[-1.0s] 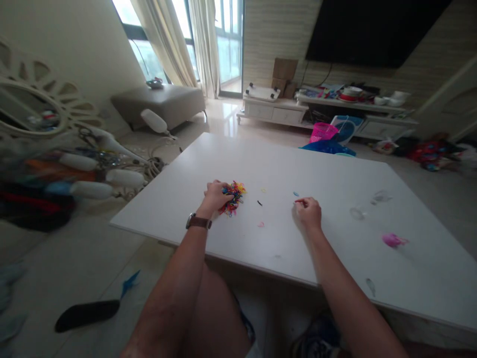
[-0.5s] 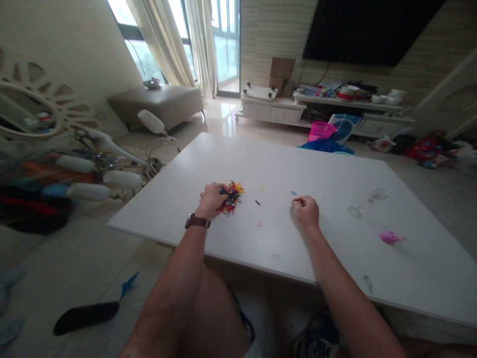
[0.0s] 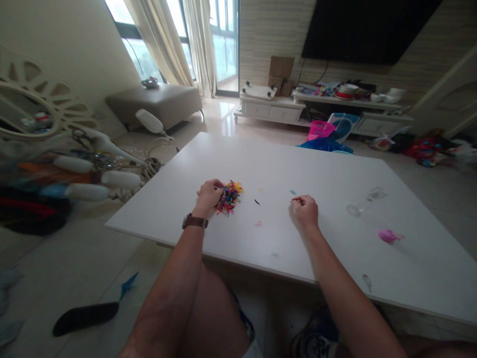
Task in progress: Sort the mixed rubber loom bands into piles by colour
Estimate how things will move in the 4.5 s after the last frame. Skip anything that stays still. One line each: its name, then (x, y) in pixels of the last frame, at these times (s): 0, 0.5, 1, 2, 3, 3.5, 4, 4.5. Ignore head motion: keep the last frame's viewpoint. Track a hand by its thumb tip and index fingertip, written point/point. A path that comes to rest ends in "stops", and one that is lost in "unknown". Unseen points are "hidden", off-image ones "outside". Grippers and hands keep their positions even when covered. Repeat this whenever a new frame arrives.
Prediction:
orange-red loom band: hidden hidden hidden (278, 204) (292, 207) (293, 214) stops
left hand: (223, 189)/(224, 188) (226, 204)/(224, 203) (221, 205)/(222, 206) (265, 199)/(263, 198) (259, 187)/(257, 189) (227, 179)/(227, 179) (232, 177)/(233, 177) (221, 173)/(221, 174)
right hand: (295, 201)/(292, 201) (295, 201)/(292, 201) (294, 201)/(292, 201) (272, 212)/(273, 206) (288, 205)/(287, 206) (291, 206)/(290, 208) (292, 208)/(291, 210) (289, 212)/(290, 213)

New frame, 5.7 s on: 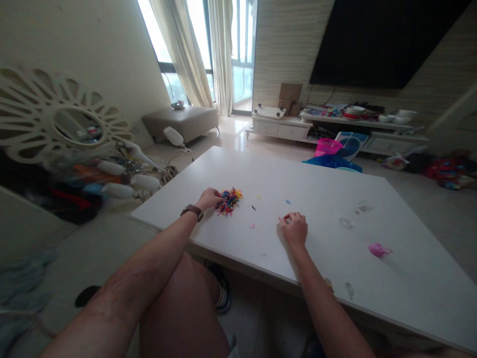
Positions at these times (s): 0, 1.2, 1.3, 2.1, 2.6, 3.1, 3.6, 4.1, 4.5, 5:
yellow loom band: hidden hidden hidden (247, 202) (259, 198) (258, 198) (258, 198) hidden hidden hidden
yellow loom band: hidden hidden hidden hidden hidden hidden hidden (243, 202) (247, 202) (258, 198)
left hand: (222, 201)/(222, 200) (225, 195)/(222, 198) (226, 195)/(223, 198) (245, 202)/(245, 203) (238, 198)/(239, 198) (229, 200)/(231, 201) (233, 204)/(233, 204) (241, 204)/(241, 205) (244, 204)/(245, 206) (238, 198)/(238, 199)
right hand: (284, 218)/(285, 220) (283, 218)/(284, 219) (284, 218)/(284, 218) (252, 204)/(247, 204) (262, 197)/(259, 196) (261, 203)/(258, 201) (259, 205)/(257, 204) (252, 210)/(248, 208) (250, 210)/(246, 207) (259, 205)/(258, 199)

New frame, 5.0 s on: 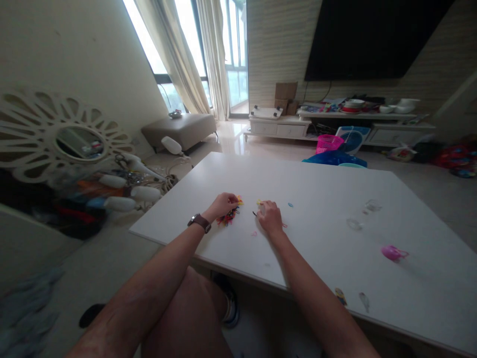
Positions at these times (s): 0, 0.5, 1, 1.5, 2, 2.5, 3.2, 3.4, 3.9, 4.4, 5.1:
left hand: (238, 204)/(238, 205) (230, 203)/(231, 204) (224, 206)/(225, 205) (216, 212)/(219, 211) (217, 209)/(218, 208) (220, 207)/(220, 206) (226, 204)/(226, 204) (228, 205)/(229, 205) (238, 207)/(237, 208) (239, 209)/(239, 209) (244, 211)/(245, 212)
right hand: (260, 210)/(259, 204) (260, 211)/(258, 206) (261, 209)/(259, 204) (265, 208)/(262, 205) (267, 209)/(263, 207) (267, 210)/(262, 206) (266, 210)/(261, 205) (268, 211)/(261, 206) (265, 211)/(259, 207) (264, 212)/(258, 209) (246, 216)/(245, 216)

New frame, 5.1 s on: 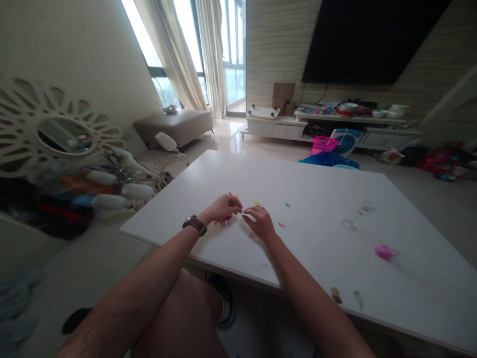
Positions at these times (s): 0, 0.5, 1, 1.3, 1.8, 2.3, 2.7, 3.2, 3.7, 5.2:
light blue loom band: (242, 212) (243, 213) (282, 203) (288, 205) stops
pink loom band: hidden hidden hidden hidden hidden hidden hidden hidden (218, 213) (250, 232)
left hand: (242, 211)/(242, 212) (243, 211)/(243, 212) (239, 207)/(238, 207) (236, 206)/(234, 206) (233, 205)/(232, 205) (228, 202)/(226, 202) (221, 204)/(221, 202) (219, 214)/(220, 213) (221, 214)/(219, 214) (249, 232)/(248, 233)
right hand: (243, 216)/(242, 216) (244, 217)/(241, 217) (281, 204)/(278, 204) (291, 207)/(289, 206) stops

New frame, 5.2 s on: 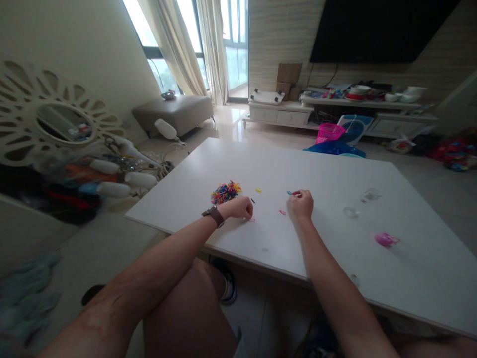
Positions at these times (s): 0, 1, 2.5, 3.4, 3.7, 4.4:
blue loom band: hidden hidden (242, 202) (289, 195) stops
left hand: (250, 219)/(250, 220) (222, 199)/(224, 199) (238, 203)/(239, 203) (232, 194)/(231, 195) (232, 193)/(231, 195) (223, 199)/(224, 197)
right hand: (293, 196)/(292, 196) (293, 196)/(292, 196) (252, 213)/(246, 206) (289, 196)/(288, 193) stops

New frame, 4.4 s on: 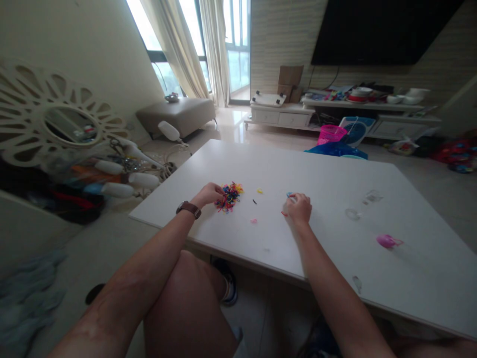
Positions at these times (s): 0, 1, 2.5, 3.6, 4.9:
red loom band: hidden hidden (256, 207) (283, 213) (284, 213)
pink loom band: hidden hidden hidden (247, 205) (256, 216)
left hand: (225, 199)/(226, 198) (226, 200)/(224, 200) (255, 210)/(254, 203) (248, 208)/(250, 201) (255, 217)/(257, 208)
right hand: (291, 200)/(289, 197) (290, 200)/(288, 199) (259, 211)/(255, 210) (286, 214)/(286, 214) (259, 219)/(257, 221)

